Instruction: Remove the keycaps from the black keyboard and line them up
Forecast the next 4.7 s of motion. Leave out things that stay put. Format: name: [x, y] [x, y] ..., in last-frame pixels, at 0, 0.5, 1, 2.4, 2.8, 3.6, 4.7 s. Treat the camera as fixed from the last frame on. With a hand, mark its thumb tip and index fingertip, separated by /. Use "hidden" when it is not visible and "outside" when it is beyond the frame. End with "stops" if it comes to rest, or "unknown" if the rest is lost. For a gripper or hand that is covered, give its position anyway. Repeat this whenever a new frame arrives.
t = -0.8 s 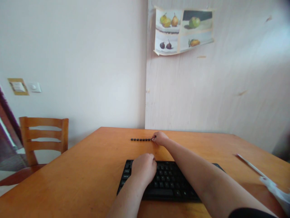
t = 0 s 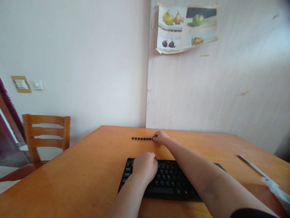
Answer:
wire keycap puller: [157, 136] [163, 131] [186, 147] [170, 152] [173, 151] [177, 151] [179, 147]
left hand: [154, 159]/[155, 162] [154, 159]/[154, 163] [155, 160]/[155, 162] [156, 160]/[155, 161] [155, 160]/[156, 161] [156, 160]/[156, 162] [167, 154]/[166, 149]
right hand: [154, 140]/[153, 139] [158, 131]/[159, 134] [175, 148]/[179, 150] [166, 154]/[168, 158] [169, 153]/[171, 158] [172, 152]/[174, 158] [171, 143]/[173, 150]

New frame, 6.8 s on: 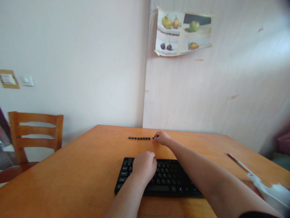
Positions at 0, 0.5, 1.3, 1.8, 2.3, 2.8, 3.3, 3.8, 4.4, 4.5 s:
black keyboard: [169, 177] [169, 177] [169, 177] [169, 177] [174, 175] [176, 176] [170, 175] stops
wire keycap puller: [158, 136] [156, 136] [156, 136] [164, 133] [209, 145] [218, 155] [212, 155] [214, 154] [213, 152] [212, 152]
right hand: [155, 140]/[155, 140] [154, 140]/[153, 139] [154, 139]/[153, 139] [158, 135]/[158, 136] [202, 142]/[200, 145] [209, 150]/[209, 153] [202, 152]/[203, 154] [205, 150]/[204, 154] [203, 149]/[202, 151] [203, 149]/[201, 149]

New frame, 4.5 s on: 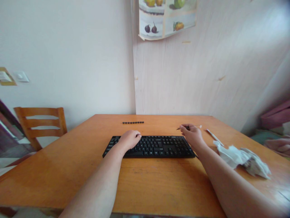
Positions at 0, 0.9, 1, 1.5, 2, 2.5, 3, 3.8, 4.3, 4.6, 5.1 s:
wire keycap puller: [188, 128] [175, 129] [173, 128] [153, 124] [165, 108] [157, 118] [153, 127] [152, 131] stops
right hand: [180, 126]/[180, 127] [170, 126]/[170, 130] [168, 124]/[168, 128] [149, 123]/[151, 129] [162, 104]/[164, 109] [155, 115]/[156, 119] [150, 126]/[152, 131] [149, 131]/[150, 135] [151, 130]/[151, 134] [152, 130]/[154, 134] [150, 132]/[151, 136]

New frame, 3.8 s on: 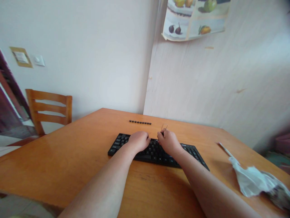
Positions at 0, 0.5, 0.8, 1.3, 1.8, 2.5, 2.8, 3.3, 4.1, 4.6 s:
wire keycap puller: [162, 134] [164, 133] [165, 132] [164, 133] [166, 133] [168, 133] [166, 133] [161, 134] [164, 134] [169, 131]
left hand: [151, 139]/[148, 141] [150, 139]/[148, 141] [150, 139]/[148, 141] [150, 139]/[148, 141] [150, 139]/[148, 141] [150, 139]/[148, 141] [150, 139]/[148, 141] [150, 139]/[148, 142] [151, 139]/[149, 141] [151, 136]/[152, 136]

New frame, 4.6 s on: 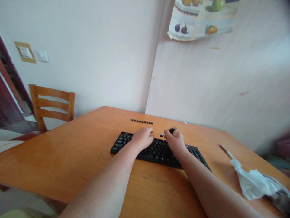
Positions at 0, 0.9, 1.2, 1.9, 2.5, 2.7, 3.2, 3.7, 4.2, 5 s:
black keyboard: [160, 151] [160, 151] [160, 151] [159, 150] [153, 150] stops
wire keycap puller: [172, 131] [167, 131] [166, 133] [167, 132] [165, 123] [163, 123] [159, 122] stops
black keycap: [162, 136] [159, 132] [157, 132] [162, 126] [162, 122] [160, 122] [156, 121] stops
left hand: [153, 136]/[154, 135] [157, 135]/[157, 132] [155, 134]/[155, 128] [152, 134]/[153, 135] [153, 138]/[152, 142] stops
right hand: [165, 130]/[165, 134] [160, 129]/[159, 131] [161, 131]/[159, 129] [162, 131]/[160, 129] [162, 125]/[161, 125] [160, 126]/[159, 125] [156, 126]/[156, 125] stops

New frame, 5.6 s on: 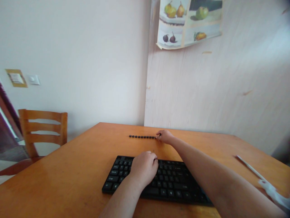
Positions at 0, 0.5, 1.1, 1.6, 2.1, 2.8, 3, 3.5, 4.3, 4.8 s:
wire keycap puller: [160, 134] [172, 134] [184, 152] [178, 154] [174, 154] [179, 153] [175, 154] [176, 154] [176, 155] [173, 157]
right hand: [157, 137]/[156, 136] [166, 135]/[167, 137] [175, 148]/[178, 155] [170, 151]/[174, 159] [168, 153]/[172, 159] [172, 151]/[175, 159] [169, 153]/[172, 160] [170, 153]/[173, 159] [169, 154]/[172, 161] [170, 158]/[171, 159]

